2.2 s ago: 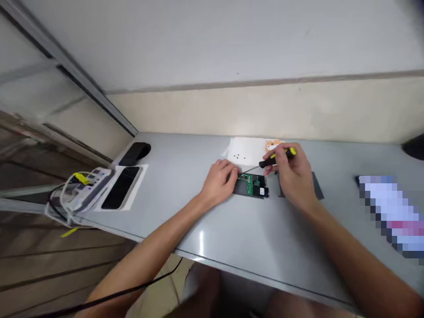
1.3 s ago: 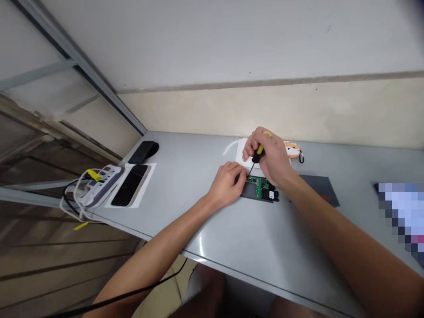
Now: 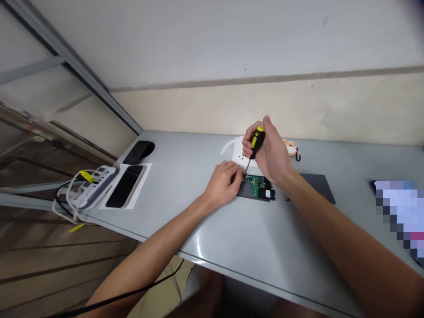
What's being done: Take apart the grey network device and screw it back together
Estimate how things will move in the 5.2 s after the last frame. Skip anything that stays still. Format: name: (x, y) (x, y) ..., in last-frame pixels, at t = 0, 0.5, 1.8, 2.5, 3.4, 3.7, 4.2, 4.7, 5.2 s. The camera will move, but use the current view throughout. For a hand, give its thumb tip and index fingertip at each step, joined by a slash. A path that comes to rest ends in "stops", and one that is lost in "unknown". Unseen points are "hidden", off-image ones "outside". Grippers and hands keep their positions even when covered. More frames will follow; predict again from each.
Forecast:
black and yellow screwdriver: (256, 145) (256, 154) (254, 154) (259, 152) (263, 149) (278, 127) (298, 158) (316, 185) (287, 194)
grey metal device cover: (315, 187) (315, 187) (315, 187) (315, 187) (315, 187) (315, 187) (297, 188) (286, 188) (269, 190)
left hand: (240, 171)/(243, 181) (240, 171)/(243, 181) (241, 171)/(242, 181) (240, 171)/(242, 180) (241, 171)/(244, 179) (240, 172)/(244, 179) (246, 202)/(254, 172) (243, 202)/(255, 174) (250, 207)/(256, 172)
right hand: (273, 103)/(253, 140) (255, 118)/(256, 140) (254, 126)/(241, 141) (258, 123)/(257, 141) (266, 116)/(261, 137) (293, 92)/(279, 110) unknown

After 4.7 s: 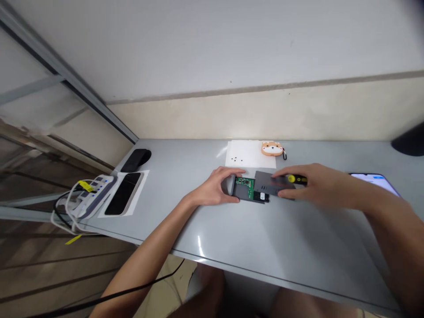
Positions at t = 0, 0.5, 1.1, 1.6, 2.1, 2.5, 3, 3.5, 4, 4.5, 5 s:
black and yellow screwdriver: (298, 179) (275, 190) (332, 174) (287, 157) (273, 161) (287, 156) (282, 169) (283, 169) (268, 160) (264, 162) (299, 153)
grey network device body with circuit board: (250, 190) (255, 188) (257, 189) (256, 183) (254, 182) (254, 181) (256, 182) (256, 182) (256, 180) (248, 179) (247, 178)
grey metal device cover: (272, 184) (258, 187) (257, 187) (257, 179) (255, 177) (255, 175) (257, 176) (257, 176) (257, 175) (249, 174) (249, 173)
left hand: (236, 200)/(246, 174) (243, 204)/(247, 172) (248, 204)/(248, 179) (243, 174)/(241, 186) (242, 186)/(240, 177) (242, 184)/(242, 173) (243, 183)/(241, 172) (241, 182)/(239, 179) (239, 183)/(242, 180) (231, 179)/(235, 177) (227, 175)/(230, 181)
right hand: (279, 189)/(272, 181) (265, 200)/(261, 188) (330, 149)/(311, 164) (306, 140)/(283, 156) (282, 150)/(266, 160) (300, 141)/(285, 154) (289, 157)/(283, 166) (292, 156)/(284, 166) (273, 154)/(263, 157) (269, 157)/(259, 161) (314, 138)/(300, 149)

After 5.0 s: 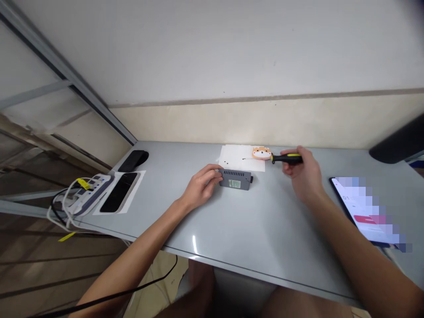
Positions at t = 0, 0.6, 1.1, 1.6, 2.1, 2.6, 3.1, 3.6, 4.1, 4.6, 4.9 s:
black and yellow screwdriver: (282, 158) (292, 165) (286, 166) (281, 160) (252, 168) (259, 164) (274, 158) (274, 166) (268, 169) (268, 168) (262, 163)
grey network device body with circuit board: (236, 180) (241, 181) (244, 183) (242, 182) (234, 186) (236, 190) (238, 191) (244, 183) stops
grey metal device cover: (236, 175) (244, 176) (246, 178) (242, 175) (234, 177) (237, 189) (240, 201) (244, 183) stops
left hand: (217, 177)/(220, 182) (238, 180)/(242, 178) (242, 182)/(248, 181) (237, 182)/(246, 180) (221, 183)/(223, 178) (227, 180)/(229, 178) (232, 204)/(232, 188) (233, 171)/(228, 186) (232, 184)/(231, 171) (232, 183)/(232, 176) (232, 185)/(231, 178)
right hand: (294, 145)/(283, 155) (302, 146)/(292, 160) (295, 152)/(286, 162) (294, 143)/(280, 156) (252, 165)/(247, 168) (268, 151)/(256, 161) (285, 144)/(274, 154) (282, 156)/(276, 162) (275, 161)/(268, 167) (274, 160)/(268, 167) (268, 157)/(259, 161)

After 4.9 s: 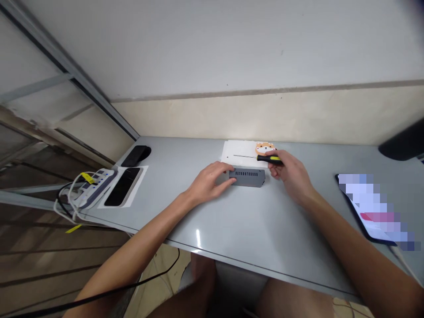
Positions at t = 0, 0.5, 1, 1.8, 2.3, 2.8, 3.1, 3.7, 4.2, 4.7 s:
black and yellow screwdriver: (266, 159) (251, 164) (284, 158) (287, 163) (287, 158) (292, 150) (290, 150) (300, 149) (315, 167) (311, 166)
grey network device body with circuit board: (247, 178) (235, 178) (235, 178) (241, 180) (246, 182) (240, 180) (240, 180) (240, 180) (242, 180) (244, 181)
grey metal device cover: (247, 178) (235, 178) (235, 178) (241, 180) (245, 182) (240, 180) (240, 180) (240, 180) (242, 181) (244, 181)
left hand: (235, 180)/(234, 173) (221, 178)/(222, 172) (226, 173)/(231, 169) (248, 181)/(249, 174) (247, 184)/(254, 177) (224, 179)/(225, 172) (225, 178)/(228, 173) (226, 179)/(230, 172) (229, 181)/(229, 175) (230, 188)/(233, 174)
right hand: (272, 153)/(263, 156) (253, 162)/(246, 163) (291, 144)/(288, 154) (288, 149)/(293, 162) (294, 146)/(294, 155) (294, 144)/(302, 149) (294, 142)/(299, 147) (315, 133)/(306, 144) (313, 132)/(312, 156) (312, 131)/(309, 156)

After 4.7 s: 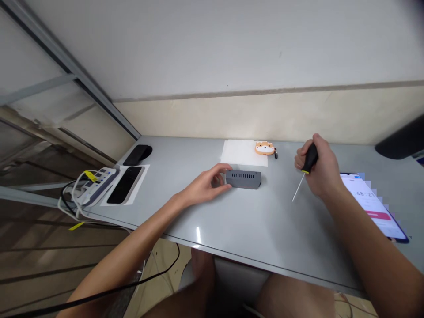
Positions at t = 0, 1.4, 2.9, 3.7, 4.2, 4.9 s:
black and yellow screwdriver: (308, 163) (279, 186) (294, 164) (285, 154) (287, 156) (297, 161)
left hand: (230, 186)/(233, 173) (235, 199)/(238, 201) (232, 153)/(232, 157) (232, 154)/(233, 158) (224, 152)/(228, 152) (219, 154)/(224, 153)
right hand: (309, 130)/(306, 154) (287, 176)/(277, 187) (318, 140)/(297, 157) (308, 136)/(287, 151) (311, 137)/(294, 151) (326, 144)/(304, 158)

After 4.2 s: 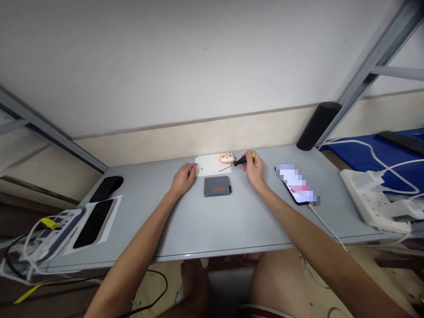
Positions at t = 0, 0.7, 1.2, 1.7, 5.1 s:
black and yellow screwdriver: (239, 162) (248, 164) (253, 167) (260, 185) hidden
left hand: (195, 167)/(199, 167) (191, 170)/(196, 168) (188, 176)/(194, 174) unknown
right hand: (247, 147)/(244, 158) (259, 149)/(252, 161) (266, 153)/(257, 164) (275, 171)/(266, 181) unknown

